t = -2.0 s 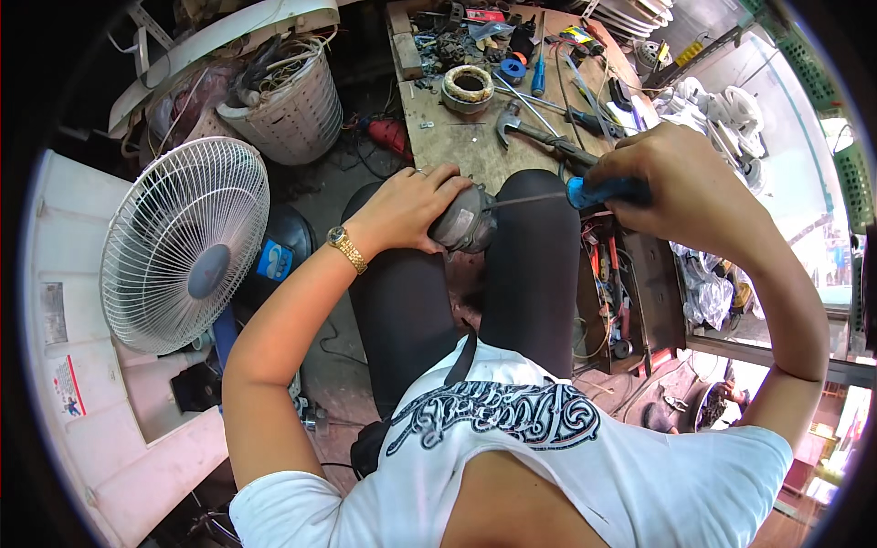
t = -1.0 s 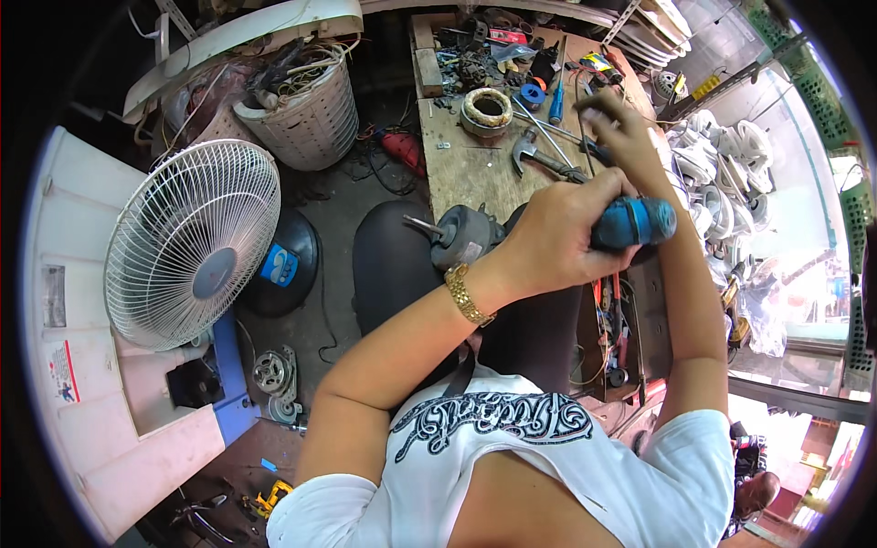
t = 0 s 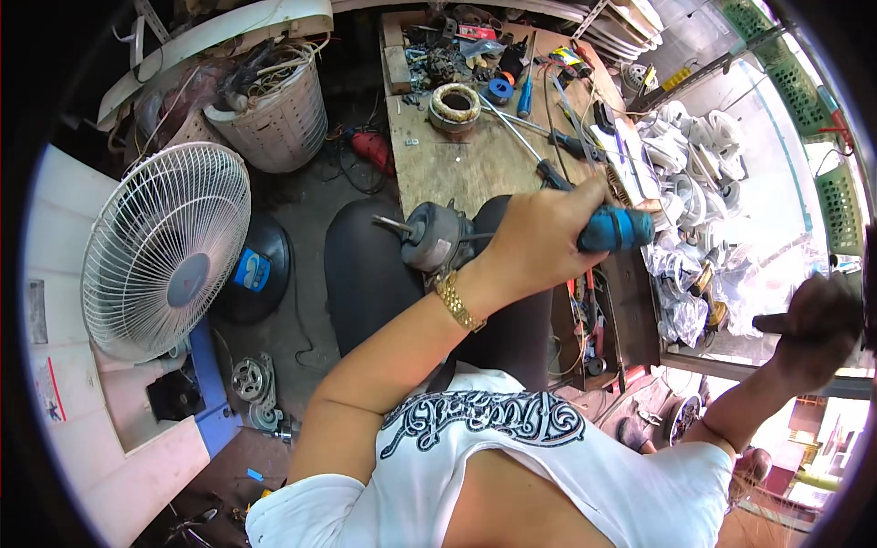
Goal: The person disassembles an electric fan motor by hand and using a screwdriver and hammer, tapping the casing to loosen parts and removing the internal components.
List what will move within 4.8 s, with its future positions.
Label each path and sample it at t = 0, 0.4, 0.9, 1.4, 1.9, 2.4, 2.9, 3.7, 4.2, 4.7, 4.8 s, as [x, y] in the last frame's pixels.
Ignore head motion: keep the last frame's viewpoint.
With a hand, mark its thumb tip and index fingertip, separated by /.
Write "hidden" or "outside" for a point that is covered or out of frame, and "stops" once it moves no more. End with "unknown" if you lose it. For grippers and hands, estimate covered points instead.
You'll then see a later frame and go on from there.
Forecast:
grey fan motor with shaft and windings: [434, 236] [434, 236] [434, 236] [434, 236] [440, 240] [446, 244] [433, 265] [452, 300] [431, 304] stops
round metal motor end cover: [463, 242] [463, 242] [463, 242] [463, 242] [464, 247] [469, 251] [463, 273] [486, 307] [468, 306] stops
large blue-handled screwdriver: [600, 230] [602, 233] [566, 210] [566, 210] [567, 235] [582, 239] [567, 208] hidden hidden hidden hidden
claw hammer: [809, 318] [731, 262] [540, 166] [514, 179] stops
left hand: [598, 250]/[600, 214] [597, 252]/[598, 215] [449, 194]/[423, 151] [363, 202]/[344, 190] [357, 184]/[368, 195] [372, 184]/[391, 186] [312, 178]/[336, 186] [477, 382]/[350, 257] [464, 350]/[358, 256] [467, 355]/[362, 254] [463, 364]/[364, 261]
right hand: [795, 314]/[789, 266] [742, 300]/[734, 282] [541, 176]/[544, 160] [602, 135]/[562, 121] [606, 255]/[597, 229] [617, 257]/[613, 231] [587, 236]/[592, 212] [521, 301]/[467, 289] [487, 303]/[464, 264] [492, 304]/[467, 250] [491, 301]/[458, 252]

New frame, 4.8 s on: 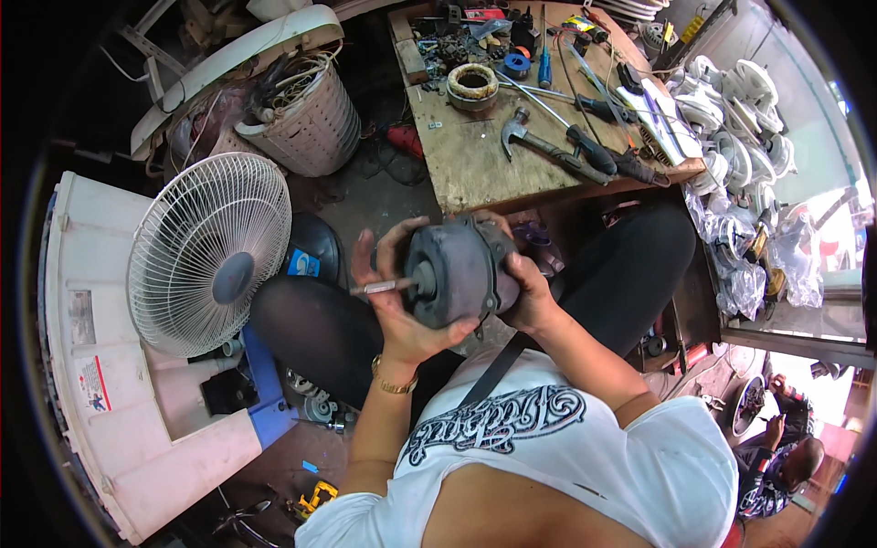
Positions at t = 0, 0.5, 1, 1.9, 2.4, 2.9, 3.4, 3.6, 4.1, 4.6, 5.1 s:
grey fan motor with shaft and windings: [451, 273] [423, 233] [336, 205] [333, 255] [326, 259] [374, 261] [415, 246] [416, 220] [371, 220] [379, 238] [398, 239]
round metal motor end cover: [499, 269] [469, 248] hidden hidden hidden hidden [428, 280] [418, 249] [375, 245] [364, 235] [379, 234]
claw hammer: [541, 145] [541, 145] [531, 149] [469, 206] [496, 186] [518, 163] [518, 163] [518, 163] [519, 160] [521, 197] [474, 243]
left hand: [478, 328]/[368, 228] [318, 189]/[363, 186] [314, 197]/[337, 194] [325, 221]/[327, 219] [277, 224]/[290, 212] [323, 205]/[345, 191] [427, 224]/[383, 167] [412, 258]/[380, 185] [366, 232]/[384, 218] [404, 253]/[363, 203] [409, 259]/[370, 213]
right hand: [508, 260]/[477, 217] [479, 218]/[428, 228] [533, 162]/[532, 141] [479, 224]/[479, 212] [498, 205]/[499, 183] [455, 259]/[442, 168] [425, 264]/[441, 193] [456, 209]/[457, 180] [509, 178]/[518, 143] [515, 221]/[517, 203] [492, 255]/[485, 238]

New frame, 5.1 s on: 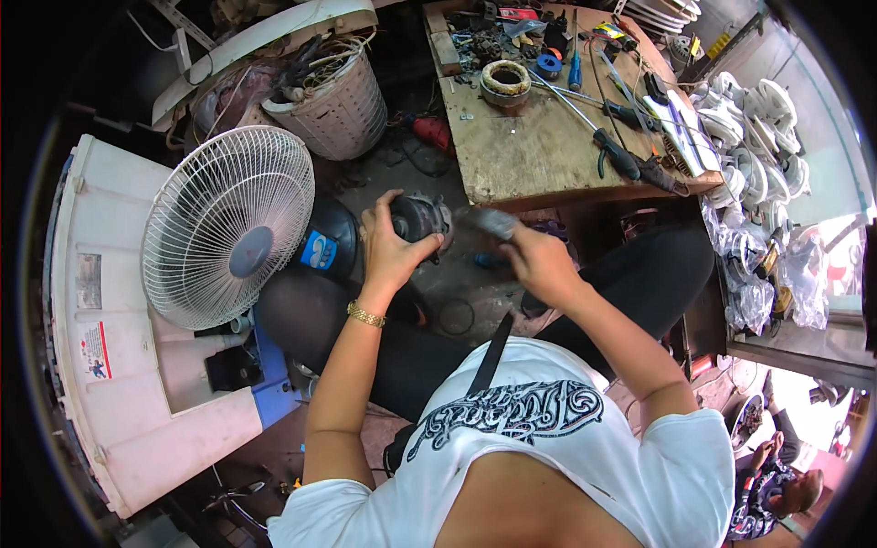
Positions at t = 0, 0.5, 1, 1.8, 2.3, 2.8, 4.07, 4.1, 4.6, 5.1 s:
grey fan motor with shaft and windings: [429, 223] [417, 223] [428, 221] [451, 197] [562, 179] [565, 186] [534, 186] [529, 189] [519, 223] [499, 237]
round metal motor end cover: [406, 219] [389, 223] [390, 225] [404, 215] [387, 218] [276, 323] [318, 398] stops
claw hammer: [500, 233] [521, 227] [549, 174] [535, 168] stops
left hand: [431, 247]/[395, 199] [416, 242]/[381, 197] [401, 242]/[380, 193] [377, 230]/[391, 202] [331, 227]/[399, 180] [245, 353]/[273, 295] [300, 318]/[264, 319] [317, 304]/[281, 297] [545, 278]/[483, 182] [529, 283]/[471, 204]
right hand: [515, 247]/[510, 229] [521, 247]/[522, 225] [544, 184]/[558, 153] [463, 208]/[469, 156] [623, 172]/[570, 146] [606, 180]/[563, 164] [587, 154]/[515, 156] [582, 157]/[510, 160] [565, 193]/[504, 188] [539, 203]/[485, 204]

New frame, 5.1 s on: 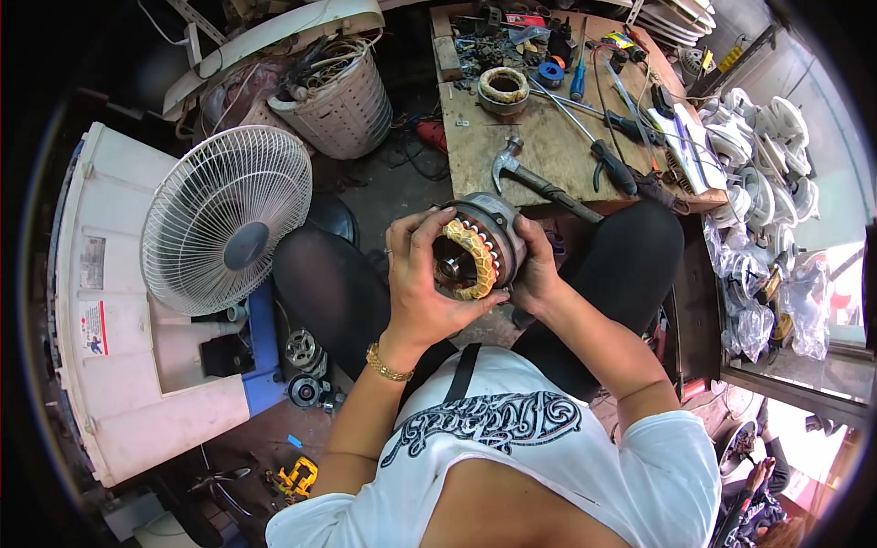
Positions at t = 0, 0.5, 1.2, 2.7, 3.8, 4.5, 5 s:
grey fan motor with shaft and windings: [477, 247] [458, 254] [416, 265] [428, 289] [401, 281] [403, 276] [404, 255]
claw hammer: [534, 181] [534, 181] [527, 177] [480, 243] [467, 244] [482, 244] [526, 249]
left hand: [505, 296]/[448, 212] [489, 285]/[426, 217] [435, 287]/[400, 236] [443, 314]/[412, 254] [414, 306]/[383, 261] [422, 299]/[392, 252] [421, 276]/[389, 231]
right hand: [520, 215]/[469, 212] [495, 221]/[446, 234] [543, 208]/[543, 178] [461, 274]/[463, 252] [449, 284]/[458, 254] [475, 280]/[486, 257] [490, 269]/[497, 254]

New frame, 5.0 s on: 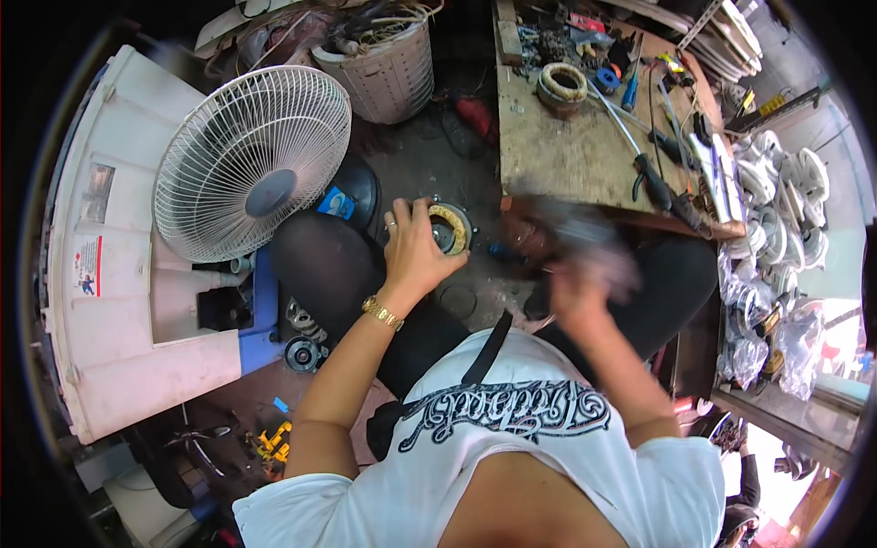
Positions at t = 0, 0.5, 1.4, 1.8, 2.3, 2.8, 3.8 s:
grey fan motor with shaft and windings: [444, 230] [452, 251] [448, 252] [455, 236] [447, 250] [454, 258] [448, 218]
claw hammer: [573, 244] [513, 226] [510, 257] [513, 245] [496, 224] [503, 217] [523, 245]
left hand: [458, 255]/[434, 203] [458, 268]/[428, 219] [456, 273]/[439, 234] [456, 266]/[437, 224] [453, 257]/[423, 220] [448, 290]/[459, 221] [449, 249]/[451, 194]
right hand: [540, 258]/[548, 244] [488, 254]/[495, 233] [508, 279]/[519, 267] [531, 264]/[535, 250] [476, 257]/[479, 235] [482, 249]/[482, 228] [526, 266]/[532, 256]

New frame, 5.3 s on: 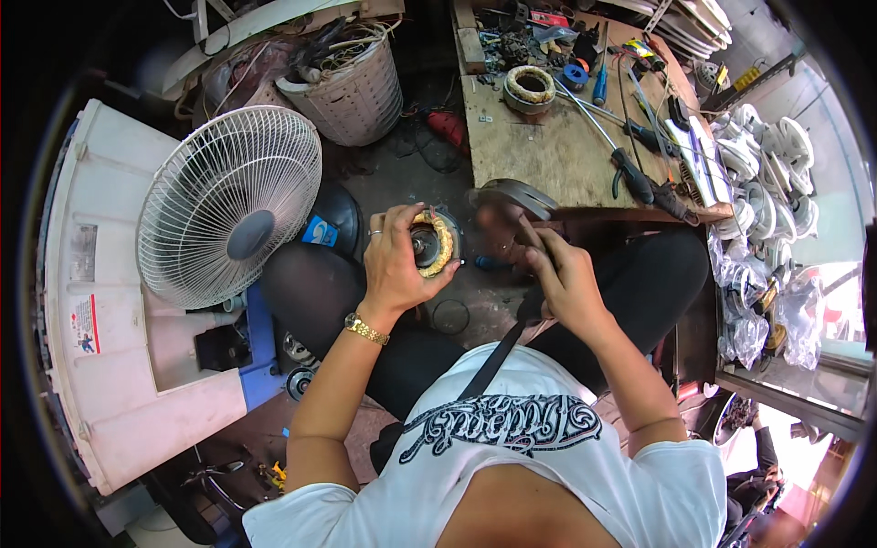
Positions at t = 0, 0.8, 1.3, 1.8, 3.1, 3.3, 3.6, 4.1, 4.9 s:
grey fan motor with shaft and windings: [430, 242] [423, 253] [433, 251] [427, 249] [438, 265] [442, 261] [427, 243] [433, 232] [441, 210]
claw hammer: [525, 223] [547, 193] [651, 131] [509, 221] [484, 214] [484, 203] [534, 239] [526, 237] [537, 165]
left hand: [453, 262]/[425, 207] [439, 267]/[416, 217] [449, 272]/[432, 225] [443, 269]/[424, 224] [457, 311]/[442, 227] [464, 299]/[444, 225] [458, 270]/[433, 215] [448, 246]/[424, 203] [435, 187]/[417, 176]
right hand: [524, 259]/[530, 238] [543, 234]/[542, 211] [587, 221]/[583, 204] [507, 255]/[518, 239] [470, 235]/[464, 228] [474, 233]/[474, 221] [530, 264]/[534, 252] [538, 269]/[547, 254] [557, 192]/[562, 174]

